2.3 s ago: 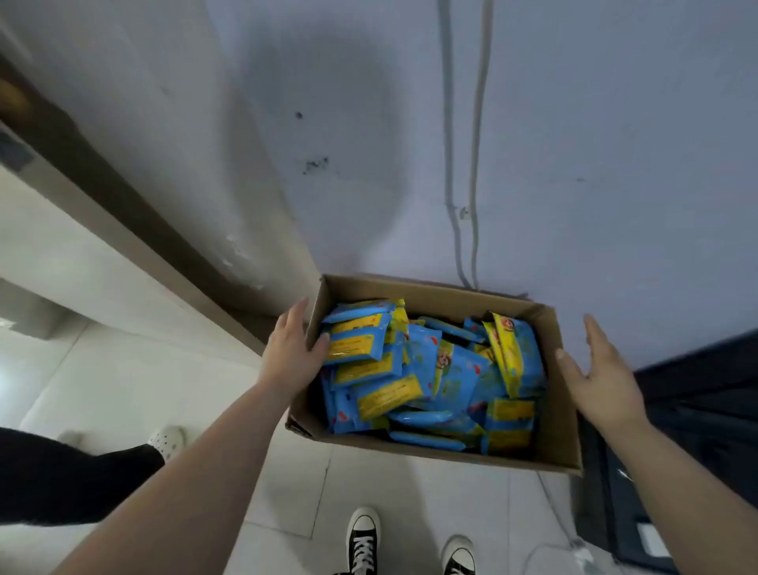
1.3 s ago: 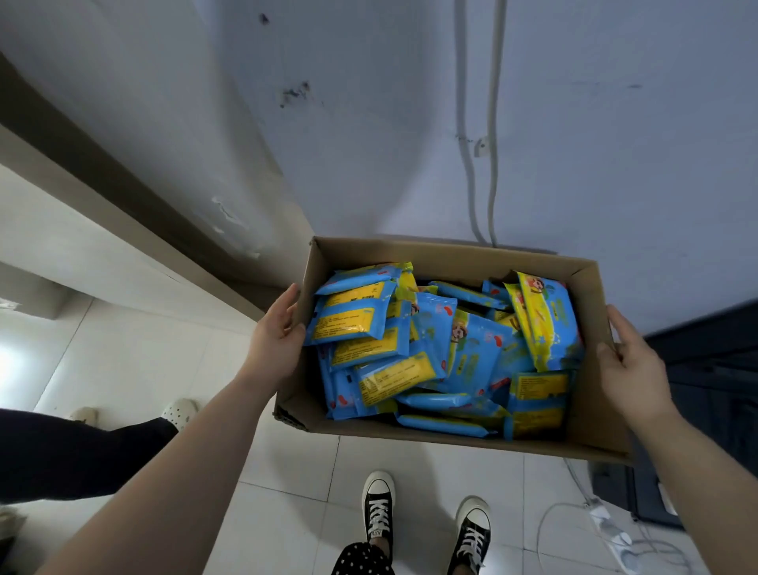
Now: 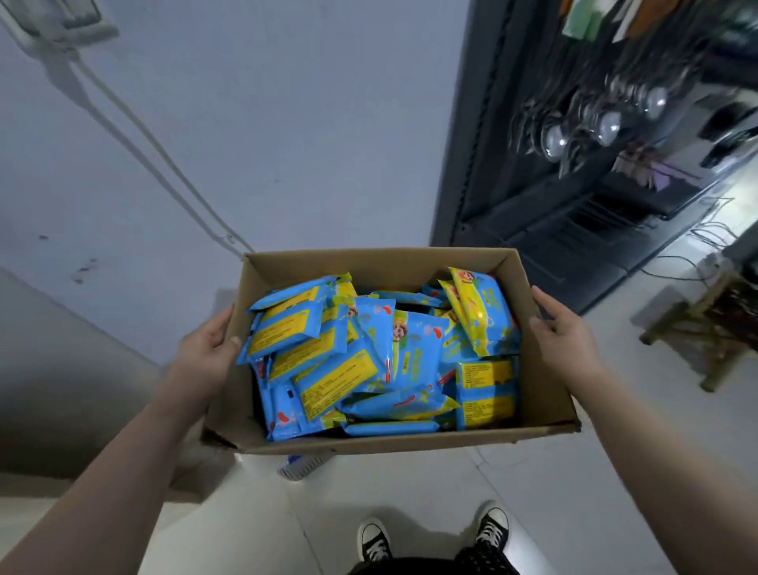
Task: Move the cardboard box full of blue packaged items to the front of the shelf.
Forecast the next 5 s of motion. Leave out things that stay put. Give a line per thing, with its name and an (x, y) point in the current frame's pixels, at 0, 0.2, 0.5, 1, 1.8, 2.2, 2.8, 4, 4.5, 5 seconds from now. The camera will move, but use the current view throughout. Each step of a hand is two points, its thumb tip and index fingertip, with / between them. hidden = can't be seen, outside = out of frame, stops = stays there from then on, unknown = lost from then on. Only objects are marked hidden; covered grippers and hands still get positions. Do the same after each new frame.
open cardboard box: (388, 351) (448, 364) (582, 397) outside outside outside outside outside outside outside
left hand: (237, 342)/(248, 305) (300, 330)/(318, 299) (430, 328)/(447, 297) (676, 369)/(697, 334) outside outside outside outside outside outside
right hand: (532, 316)/(533, 285) (605, 349)/(606, 316) outside outside outside outside unknown

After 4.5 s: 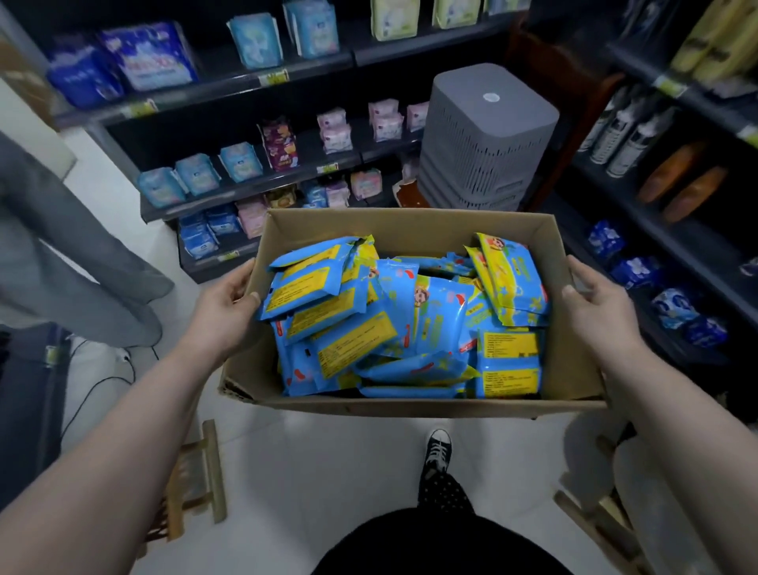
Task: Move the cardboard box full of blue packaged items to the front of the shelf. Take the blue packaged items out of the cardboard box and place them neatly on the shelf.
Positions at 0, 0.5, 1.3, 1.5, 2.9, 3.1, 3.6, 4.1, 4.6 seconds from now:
open cardboard box: (412, 312) (409, 213) (420, 112) (444, 104) (515, 82) stops
blue and yellow wipes pack: (356, 338) (356, 338) (356, 338) (356, 338) (356, 338) (356, 338) (356, 338) (356, 338) outside
blue and yellow wipes pack: (416, 368) (416, 368) (416, 368) (416, 368) (416, 368) (416, 368) (416, 368) (496, 24) (538, 5)
left hand: (256, 295)/(265, 253) (277, 187)/(282, 154) (310, 48)/(332, 18) (342, 31)/outside outside outside outside (479, 23)/outside outside
right hand: (566, 288)/(569, 257) (525, 156)/(532, 135) (521, 79)/(537, 58) (543, 71)/(559, 53) (588, 47)/(607, 41) (592, 46)/(610, 42) (574, 16)/(606, 11) (504, 22)/(511, 25) outside

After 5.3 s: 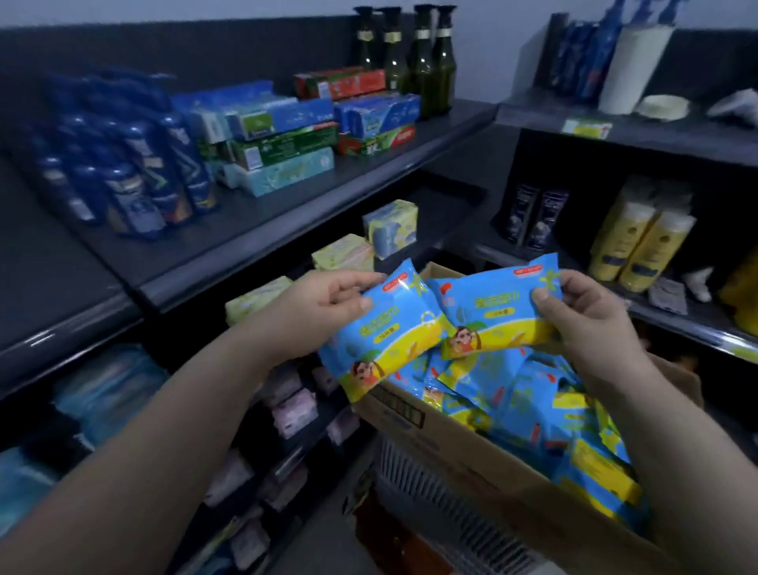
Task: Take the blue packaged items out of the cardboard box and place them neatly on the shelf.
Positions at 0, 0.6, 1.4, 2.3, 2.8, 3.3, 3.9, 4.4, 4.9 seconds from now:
blue and yellow wipes pack: (385, 330) outside outside outside outside stops
blue and yellow wipes pack: (497, 308) (186, 231) outside (0, 221) outside outside stops
blue and yellow wipes pack: (440, 345) (440, 345) (440, 345) (440, 345) (440, 345) (440, 345) (440, 345) (446, 316) (449, 286)
blue and yellow wipes pack: (485, 342) (485, 342) (485, 342) (485, 342) (485, 342) (485, 342) (485, 342) (478, 337) (510, 294)
left hand: (379, 303)/(391, 282) outside outside outside outside (197, 249)/(185, 206) (446, 333)/(452, 297) (449, 317)/(463, 293) (448, 266)/(449, 267)
right hand: (531, 288)/(528, 286) (187, 214)/(176, 197) outside outside outside (238, 247)/(241, 201) (526, 352)/(542, 307) (477, 368)/(523, 326) (537, 324)/(543, 297)

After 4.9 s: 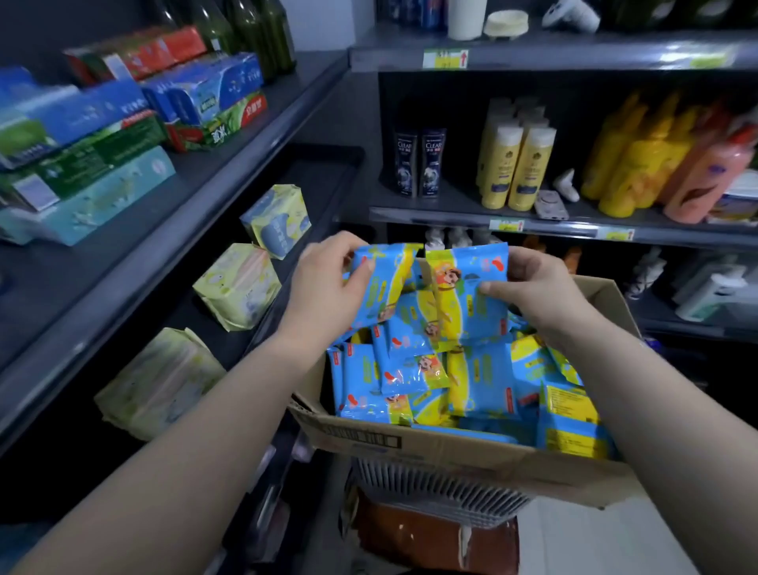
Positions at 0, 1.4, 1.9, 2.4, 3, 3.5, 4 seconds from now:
blue and yellow wipes pack: (377, 285) hidden outside outside outside outside outside
blue and yellow wipes pack: (468, 294) outside outside outside outside outside outside
right hand: (477, 289)/(474, 260) outside outside outside outside outside (333, 341)/(329, 286)

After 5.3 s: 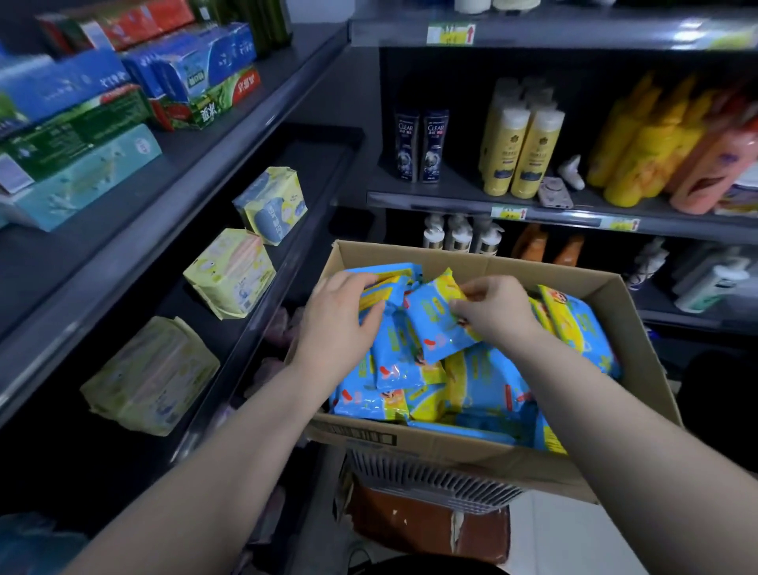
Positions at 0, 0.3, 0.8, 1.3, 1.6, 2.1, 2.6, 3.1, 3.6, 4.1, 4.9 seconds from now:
blue and yellow wipes pack: (439, 317) (419, 285) (323, 301) (291, 311) (188, 343) outside outside outside outside outside outside
blue and yellow wipes pack: (404, 356) (404, 356) (404, 353) (424, 318) (341, 306) outside outside outside outside outside outside
left hand: (379, 299)/(373, 277) (414, 296)/(413, 284) (313, 316)/(305, 301) (275, 319)/(272, 309) (152, 354)/(156, 338) outside unknown
right hand: (452, 302)/(456, 308) (449, 293)/(448, 287) (395, 361)/(399, 303) (433, 302)/(438, 284) (358, 285)/(354, 258) outside outside outside outside outside (478, 359)/(485, 289)

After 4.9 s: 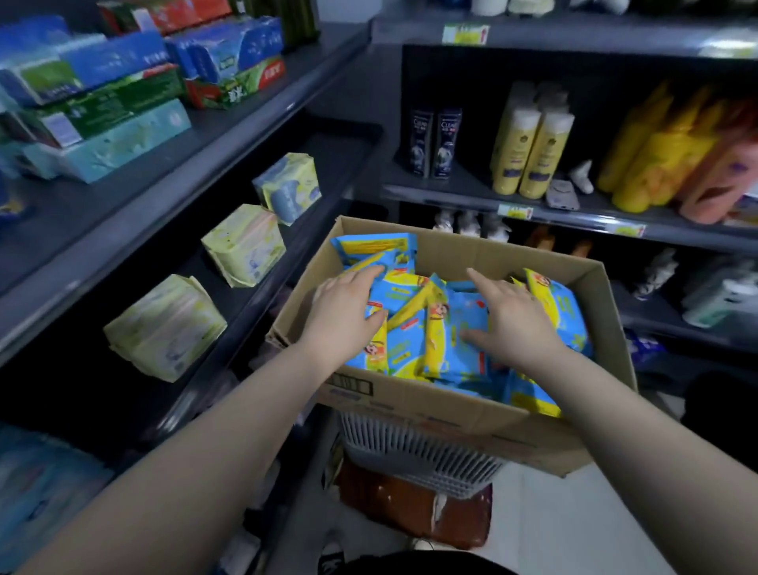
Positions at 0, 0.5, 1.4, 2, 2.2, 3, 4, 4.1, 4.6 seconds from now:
blue and yellow wipes pack: (456, 332) (429, 305) (211, 284) outside outside outside outside outside hidden
blue and yellow wipes pack: (365, 344) (365, 344) (348, 341) (80, 264) outside outside outside outside hidden
left hand: (386, 304)/(381, 258) (428, 311)/(418, 280) (203, 279)/(192, 275) outside outside outside outside outside (295, 283)/(270, 237)
right hand: (457, 328)/(470, 264) (432, 318)/(435, 255) (349, 351)/(334, 332) (65, 241)/(70, 228) outside outside outside outside (346, 286)/(335, 233)

